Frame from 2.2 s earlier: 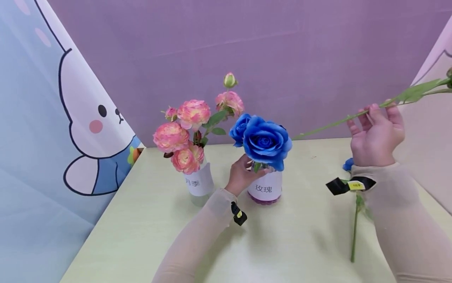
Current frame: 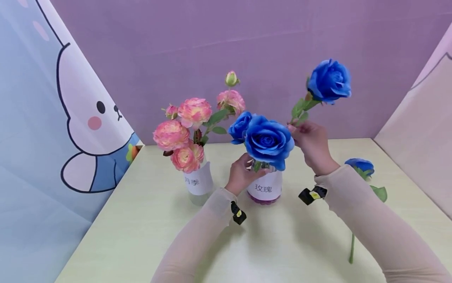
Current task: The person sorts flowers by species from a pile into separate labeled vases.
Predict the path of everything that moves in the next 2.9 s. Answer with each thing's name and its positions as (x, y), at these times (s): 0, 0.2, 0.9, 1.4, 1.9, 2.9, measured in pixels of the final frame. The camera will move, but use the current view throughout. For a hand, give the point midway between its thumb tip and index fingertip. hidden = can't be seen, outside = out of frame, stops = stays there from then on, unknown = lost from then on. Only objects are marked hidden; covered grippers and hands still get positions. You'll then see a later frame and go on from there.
blue rose with leafy stem: (321, 90) (322, 90) (319, 91) (297, 109) (299, 115) (303, 127)
right hand: (286, 126) (289, 122) (289, 122) (287, 139) unknown

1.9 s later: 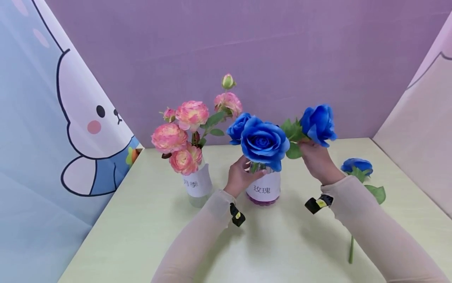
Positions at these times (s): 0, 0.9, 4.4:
blue rose with leafy stem: (296, 116) (300, 128) (301, 126)

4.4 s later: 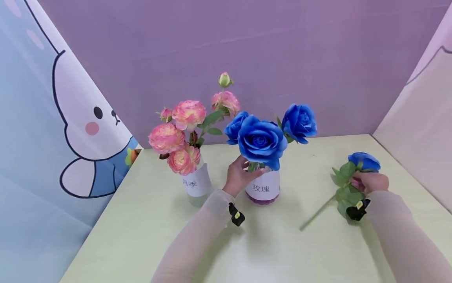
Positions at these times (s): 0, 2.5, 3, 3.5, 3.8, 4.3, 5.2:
blue rose with leafy stem: (351, 175) hidden hidden hidden (381, 67) (381, 46) (323, 72)

